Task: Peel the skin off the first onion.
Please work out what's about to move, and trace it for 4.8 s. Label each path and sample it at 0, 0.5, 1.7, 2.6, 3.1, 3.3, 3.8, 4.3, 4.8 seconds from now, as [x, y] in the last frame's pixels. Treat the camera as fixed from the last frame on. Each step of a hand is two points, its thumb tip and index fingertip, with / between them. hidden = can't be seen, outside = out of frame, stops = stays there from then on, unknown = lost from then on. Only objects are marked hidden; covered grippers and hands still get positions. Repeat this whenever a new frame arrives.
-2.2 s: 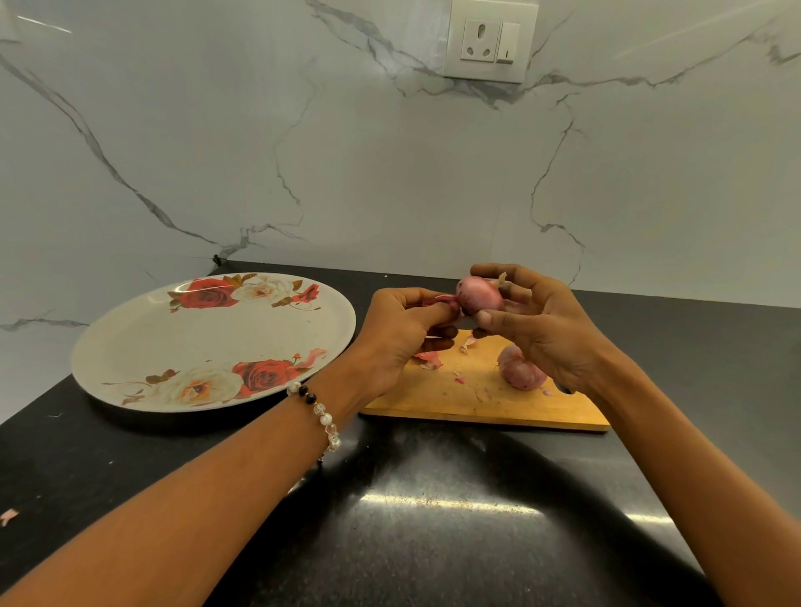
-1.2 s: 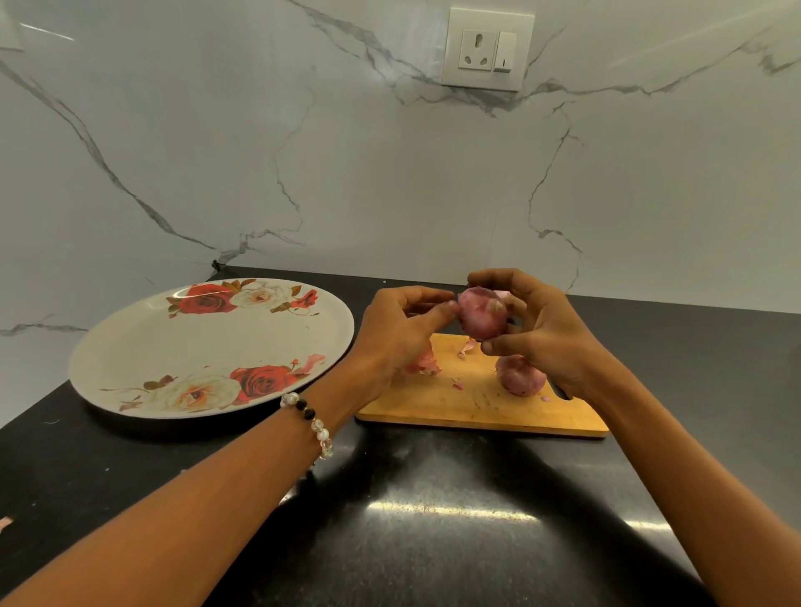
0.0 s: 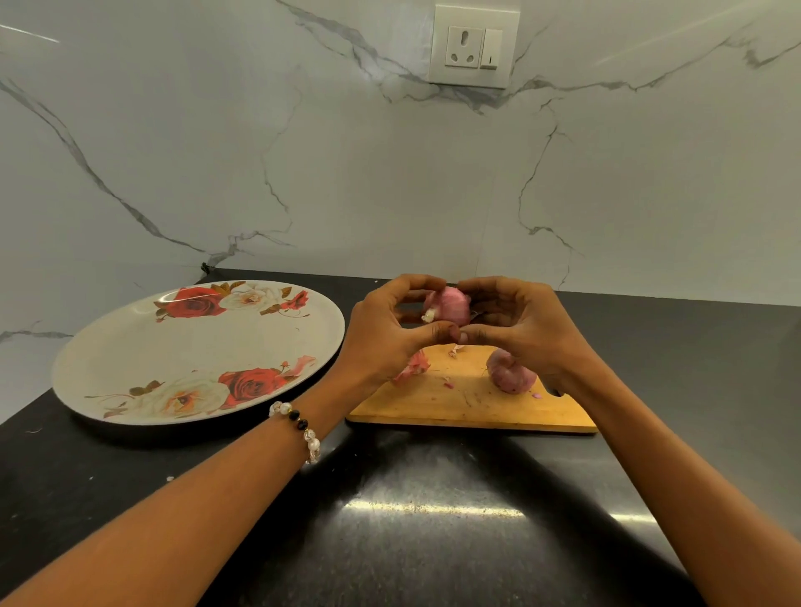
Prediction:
small red onion: [449, 308] [446, 310] [438, 315] [453, 316] [457, 315] [455, 318] [460, 310] [471, 302] [459, 318]
left hand: [467, 329]/[448, 279] [459, 328]/[440, 281] [448, 325]/[431, 290] [436, 307]/[436, 291] [439, 306]/[434, 291] [438, 309]/[432, 299] [420, 299]/[428, 306] [415, 293]/[416, 288] [446, 315]/[458, 288]
right hand: [457, 340]/[457, 289] [475, 301]/[469, 287] [468, 303]/[463, 276] [436, 346]/[448, 287] [444, 344]/[447, 284] [448, 348]/[446, 288] [453, 349]/[452, 283] [473, 331]/[467, 275] [464, 349]/[447, 292]

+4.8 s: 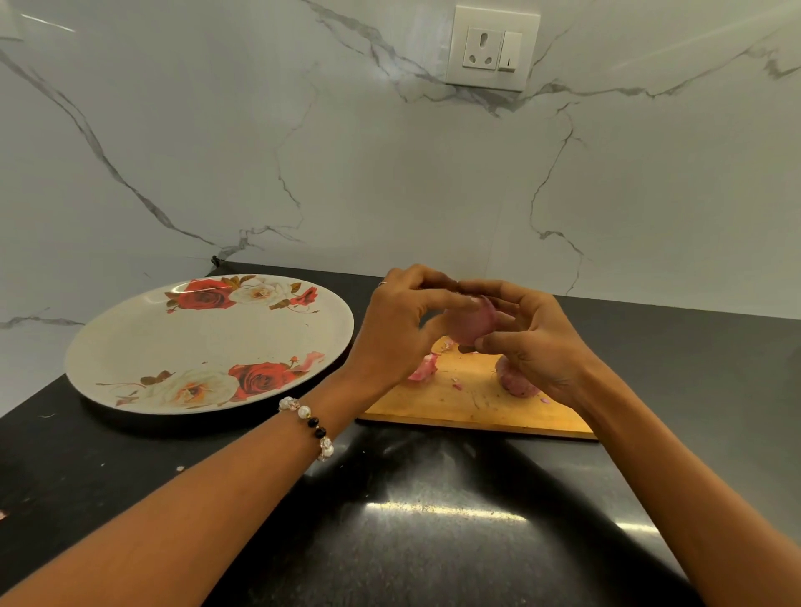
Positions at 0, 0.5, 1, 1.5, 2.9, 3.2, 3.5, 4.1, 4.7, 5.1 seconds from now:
small red onion: [471, 319] [465, 323] [486, 308] [475, 317] [467, 325] [461, 320] [469, 316] [460, 319] [482, 300] [483, 304]
left hand: [458, 316]/[471, 290] [437, 308]/[449, 298] [440, 312]/[448, 310] [448, 298]/[449, 281] [446, 317]/[446, 293] [434, 306]/[436, 300] [443, 308]/[445, 298] [439, 312]/[435, 316] [416, 289]/[412, 298] [441, 307]/[440, 289]
right hand: [474, 351]/[459, 293] [473, 356]/[455, 300] [483, 339]/[479, 280] [466, 349]/[460, 292] [460, 356]/[456, 298] [452, 351]/[454, 293] [454, 343]/[462, 289] [449, 347]/[454, 291] [480, 326]/[480, 278] [481, 329]/[479, 283]

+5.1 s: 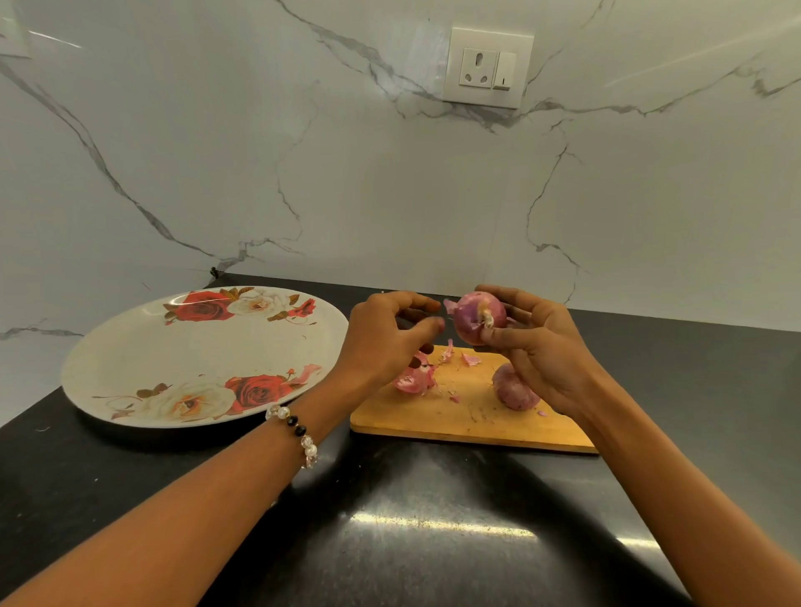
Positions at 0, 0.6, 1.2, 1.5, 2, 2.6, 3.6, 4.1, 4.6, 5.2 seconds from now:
small red onion: [479, 317] [477, 318] [462, 332] [460, 334] [469, 325] [463, 333] [462, 327] [460, 336] [466, 333] [464, 324]
left hand: [438, 320]/[436, 302] [439, 325]/[436, 307] [456, 327]/[450, 319] [445, 333]/[451, 325] [448, 320]/[448, 305] [447, 329]/[444, 318] [447, 314]/[443, 302] [442, 319]/[439, 318] [444, 323]/[446, 327] [441, 317]/[443, 297]
right hand: [477, 342]/[475, 296] [480, 337]/[474, 299] [469, 344]/[458, 309] [465, 344]/[457, 316] [478, 329]/[468, 309] [473, 339]/[458, 315] [468, 334]/[455, 311] [462, 346]/[452, 321] [465, 334]/[461, 320] [474, 327]/[460, 311]

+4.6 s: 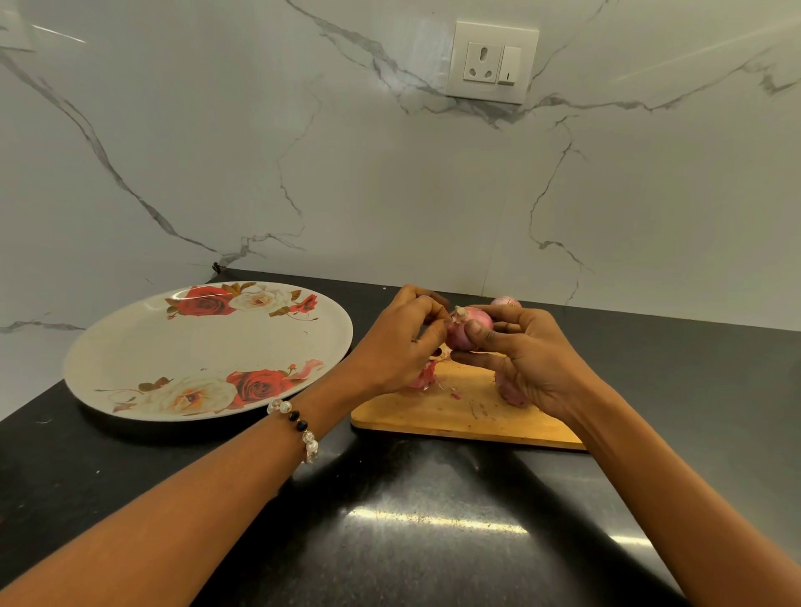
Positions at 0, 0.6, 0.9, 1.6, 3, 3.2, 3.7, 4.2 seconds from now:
small red onion: [468, 329] [467, 320] [462, 326] [461, 333] [460, 317] [466, 312] [480, 303] [462, 319]
left hand: [446, 319]/[448, 323] [443, 313]/[445, 293] [440, 317]/[441, 304] [430, 327]/[442, 320] [430, 316]/[436, 326] [427, 312]/[432, 325] [435, 318]/[426, 319] [454, 316]/[452, 300]
right hand: [467, 330]/[463, 317] [476, 323]/[462, 307] [474, 331]/[456, 311] [473, 337]/[454, 317] [451, 343]/[462, 288] [462, 336]/[469, 285] [498, 308]/[482, 281] [472, 324]/[460, 296]

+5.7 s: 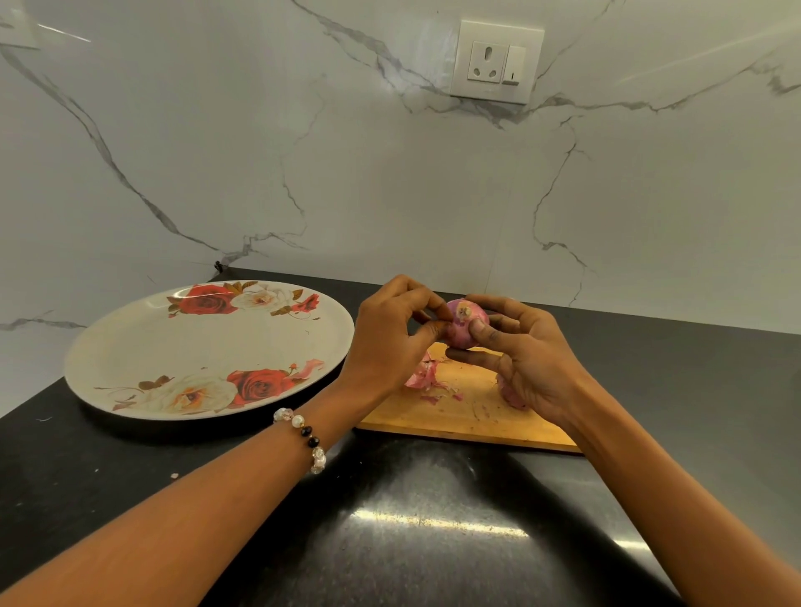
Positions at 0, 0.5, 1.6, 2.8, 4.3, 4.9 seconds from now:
small red onion: [464, 323] [461, 329] [469, 325] [459, 344] [467, 337] [461, 345]
left hand: [446, 322]/[446, 313] [437, 329]/[442, 321] [438, 305]/[438, 292] [429, 340]/[445, 320] [454, 334]/[454, 321] [428, 341]/[444, 323]
right hand: [469, 330]/[464, 306] [466, 335]/[461, 308] [469, 343]/[466, 298] [455, 362]/[451, 315] [464, 348]/[452, 307] [463, 354]/[448, 313]

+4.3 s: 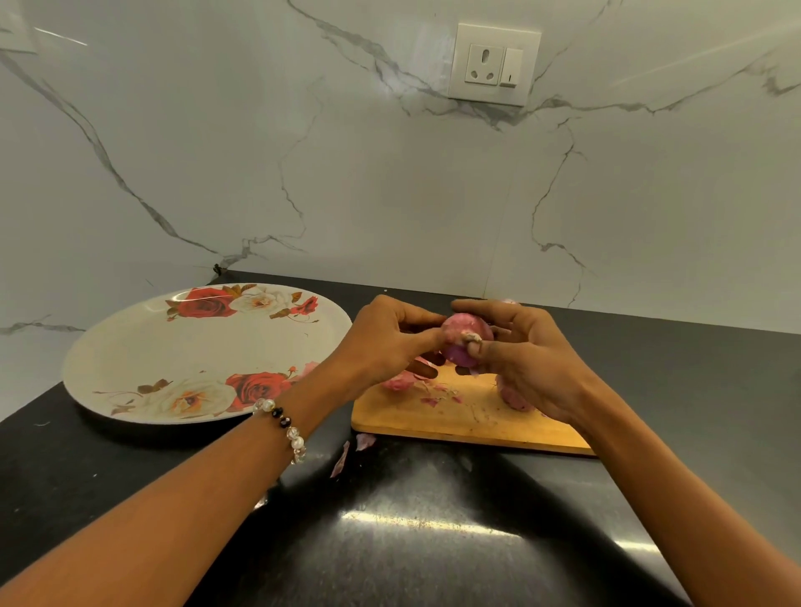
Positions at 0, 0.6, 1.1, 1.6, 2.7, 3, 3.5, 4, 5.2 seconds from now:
small red onion: [466, 339] [460, 347] [463, 341] [468, 325] [471, 325] [475, 322] [473, 331] [481, 322] [477, 319]
left hand: [453, 336]/[453, 323] [427, 343]/[443, 325] [438, 341]/[436, 333] [429, 329]/[426, 328] [448, 332]/[447, 325] [443, 332]/[448, 330] [454, 334]/[446, 314] [439, 337]/[444, 315] [432, 330]/[447, 310]
right hand: [463, 350]/[451, 309] [462, 356]/[447, 315] [460, 349]/[455, 306] [479, 334]/[467, 297] [480, 322]/[467, 308] [486, 306]/[468, 305] [476, 321]/[460, 309] [486, 314]/[473, 304] [489, 311]/[472, 300]

